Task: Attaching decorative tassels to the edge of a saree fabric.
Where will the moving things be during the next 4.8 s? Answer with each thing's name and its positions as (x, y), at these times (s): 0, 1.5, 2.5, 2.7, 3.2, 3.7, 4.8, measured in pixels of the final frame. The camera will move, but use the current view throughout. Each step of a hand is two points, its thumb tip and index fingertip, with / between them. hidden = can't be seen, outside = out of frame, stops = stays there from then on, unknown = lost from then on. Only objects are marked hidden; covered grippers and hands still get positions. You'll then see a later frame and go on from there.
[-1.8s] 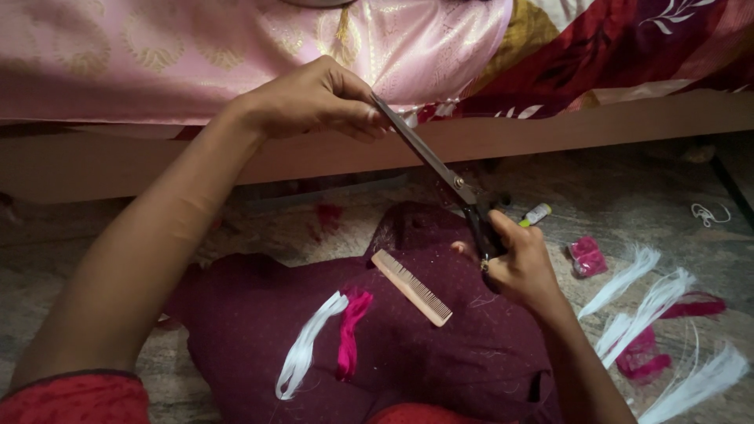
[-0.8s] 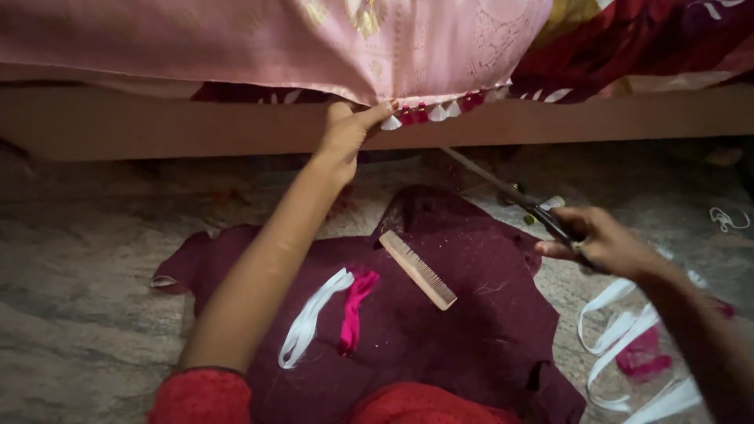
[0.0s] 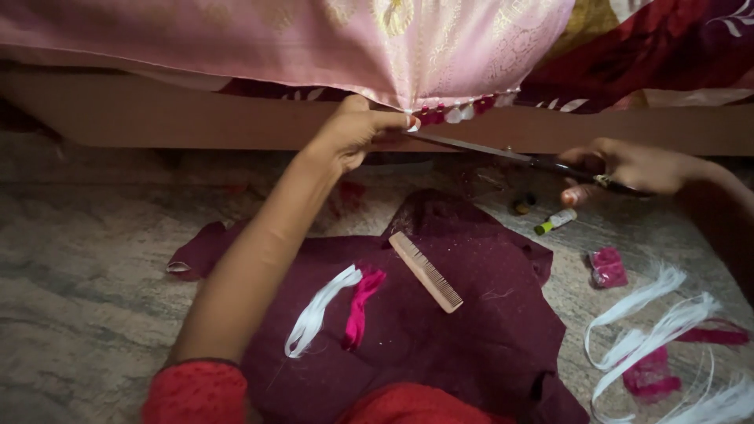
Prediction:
large metal scissors with black handles: (536, 161) (527, 162) (530, 166) (531, 165) (538, 178) (488, 293) (437, 377)
left hand: (413, 120)/(406, 115) (413, 123)/(412, 125) (412, 122)/(412, 122) (413, 123)/(413, 122) (411, 119)/(409, 122) (410, 118)/(411, 128) (408, 133)/(409, 131)
right hand: (587, 189)/(566, 158) (582, 188)/(564, 158) (577, 193)/(564, 162) (568, 199)/(559, 163) (550, 217)/(549, 195) (504, 319)/(504, 311) (429, 137)/(428, 135)

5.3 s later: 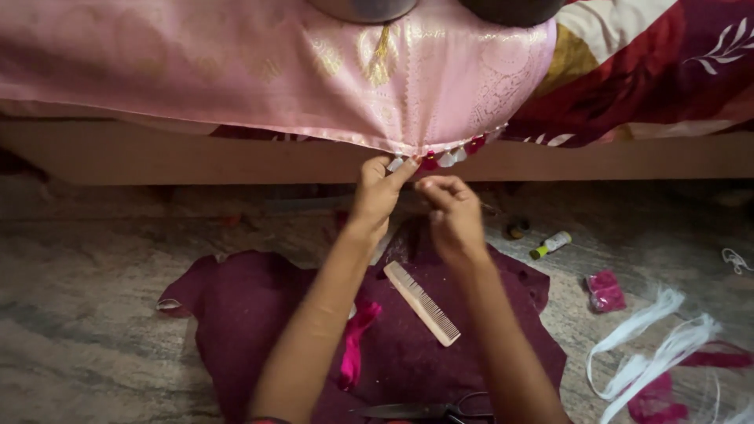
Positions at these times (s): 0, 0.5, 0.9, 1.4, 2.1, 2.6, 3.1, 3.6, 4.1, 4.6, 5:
large metal scissors with black handles: (436, 411) (436, 411) (436, 411) (436, 411) (436, 411) (436, 411) (436, 411) (436, 411) (432, 423) (531, 340) (628, 224)
small pink tassel: (479, 141) (479, 141) (479, 141) (479, 141) (479, 141) (479, 141) (479, 141) (479, 141) (490, 156) (482, 157) (505, 161)
left hand: (415, 160)/(415, 168) (375, 149)/(397, 145) (389, 157)/(397, 154) (383, 148)/(396, 144) (404, 157)/(408, 154) (423, 158)/(425, 161) (428, 155)/(439, 156) (443, 151)/(449, 144) (472, 163)/(471, 156) (463, 159)/(449, 148) (469, 164)/(466, 158)
right hand: (436, 179)/(438, 175) (521, 129)/(522, 127) (540, 124)/(542, 125) (536, 127)/(537, 128) (537, 126)/(538, 129) (533, 128)/(535, 132) (499, 139)/(501, 125) (471, 298)/(464, 290) outside (549, 363)/(550, 359) (644, 282)/(664, 271)

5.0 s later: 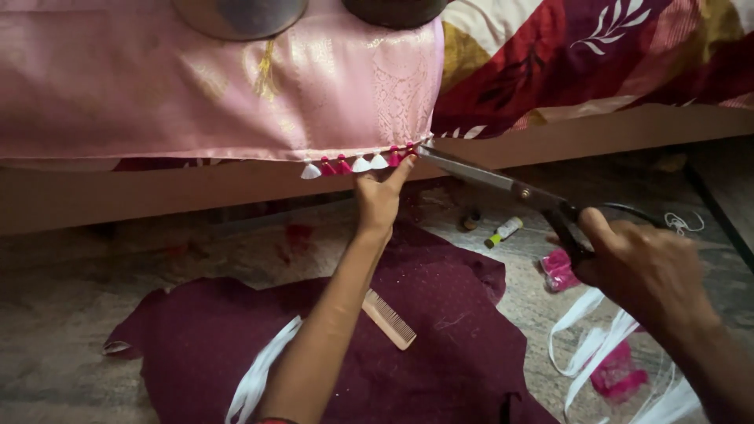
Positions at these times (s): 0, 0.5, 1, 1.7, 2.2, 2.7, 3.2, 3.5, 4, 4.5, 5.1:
large metal scissors with black handles: (540, 198) (532, 194) (527, 185) (497, 320) (429, 422) (423, 420) (426, 420) (426, 421) (393, 406) stops
bright pink thread bundle: (290, 353) (290, 353) (290, 353) (290, 353) (290, 353) (290, 353) (290, 353) (290, 353) (290, 353) (313, 337) (394, 242)
pink and gold saree: (226, 85) (228, 86) (227, 85) (231, 88) (226, 90) (231, 101) (225, 115) (225, 115) (225, 115) (225, 115) (211, 85)
small pink tassel: (411, 153) (409, 156) (405, 159) (405, 150) (394, 141) (402, 155) (352, 251) hidden hidden hidden hidden
left hand: (410, 160)/(407, 154) (409, 162)/(401, 158) (403, 164)/(397, 162) (408, 162)/(409, 167) (374, 156)/(375, 156) (404, 167)/(408, 159) (353, 253)/(359, 250) (299, 224)/(300, 219) (255, 251)/(250, 250) (351, 211)/(346, 197) (394, 153)/(390, 152)
right hand: (583, 251)/(598, 239) (582, 240)/(597, 231) (594, 220)/(608, 216) (533, 360)/(519, 340) (466, 423)/(453, 416) (463, 423)/(448, 420) (472, 418)/(456, 416) outside/(463, 417) (400, 402)/(381, 381) (374, 335)/(373, 315) (426, 233)/(423, 226)

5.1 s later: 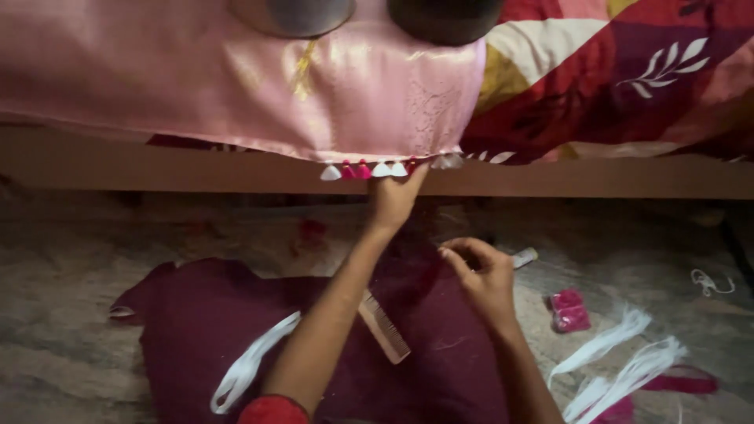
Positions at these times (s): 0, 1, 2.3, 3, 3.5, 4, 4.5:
bright pink thread bundle: (418, 266) (413, 209) (429, 184) (460, 176) (470, 99) (484, 111) (435, 195)
pink and gold saree: (257, 82) (253, 89) (249, 89) (267, 74) (271, 71) (274, 67) (263, 78)
left hand: (424, 166)/(419, 164) (405, 171)/(410, 168) (446, 174)/(451, 151) (440, 160)/(458, 159) (433, 154)/(464, 156) (435, 160)/(441, 141) (428, 171)/(418, 176)
right hand: (446, 251)/(444, 243) (422, 176)/(419, 168) (460, 150)/(455, 148) (469, 112)/(463, 110) outside unknown

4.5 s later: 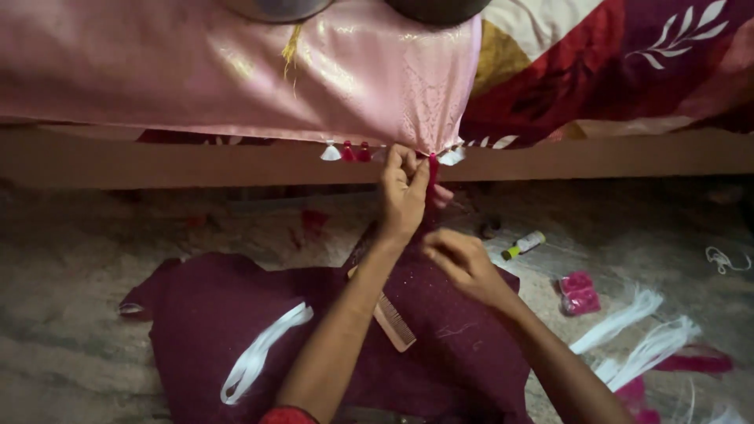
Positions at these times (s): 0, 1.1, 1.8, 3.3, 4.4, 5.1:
peach plastic comb: (388, 313) (388, 313) (388, 313) (388, 313) (524, 187) (505, 145)
bright pink thread bundle: (432, 188) (426, 182) (450, 191) (409, 189) (413, 167) (414, 179)
pink and gold saree: (245, 71) (242, 56) (240, 63) (228, 62) (229, 57) (233, 63)
left hand: (427, 159)/(418, 165) (420, 149)/(428, 151) (418, 159)/(424, 161) (409, 144)/(417, 148) (408, 139)/(417, 144) (414, 143)/(422, 149)
right hand: (431, 251)/(425, 249) (433, 162)/(417, 163) (479, 237)/(458, 234) (416, 160)/(407, 168) (468, 199)/(458, 176) (447, 165)/(435, 150)

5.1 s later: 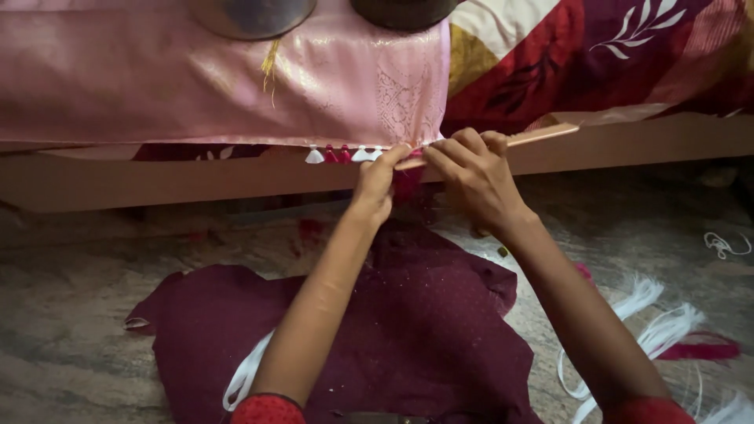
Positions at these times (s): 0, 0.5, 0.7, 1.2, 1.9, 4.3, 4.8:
peach plastic comb: (487, 146) (493, 202) (497, 196) (466, 266) (420, 365) stops
bright pink thread bundle: (409, 183) (410, 181) (407, 189) (415, 200) (410, 185) (417, 171) (418, 171)
pink and gold saree: (230, 79) (227, 82) (229, 85) (235, 90) (224, 78) (254, 80) (246, 76)
left hand: (407, 148)/(415, 153) (407, 154)/(413, 156) (410, 158)/(415, 164) (412, 166)/(418, 166) (413, 178)/(414, 174) (421, 157)/(415, 176) (420, 157)/(414, 176)
right hand: (439, 168)/(427, 154) (457, 173)/(448, 164) (447, 171)/(437, 170) (453, 239)/(449, 231) (409, 158)/(406, 172) unknown

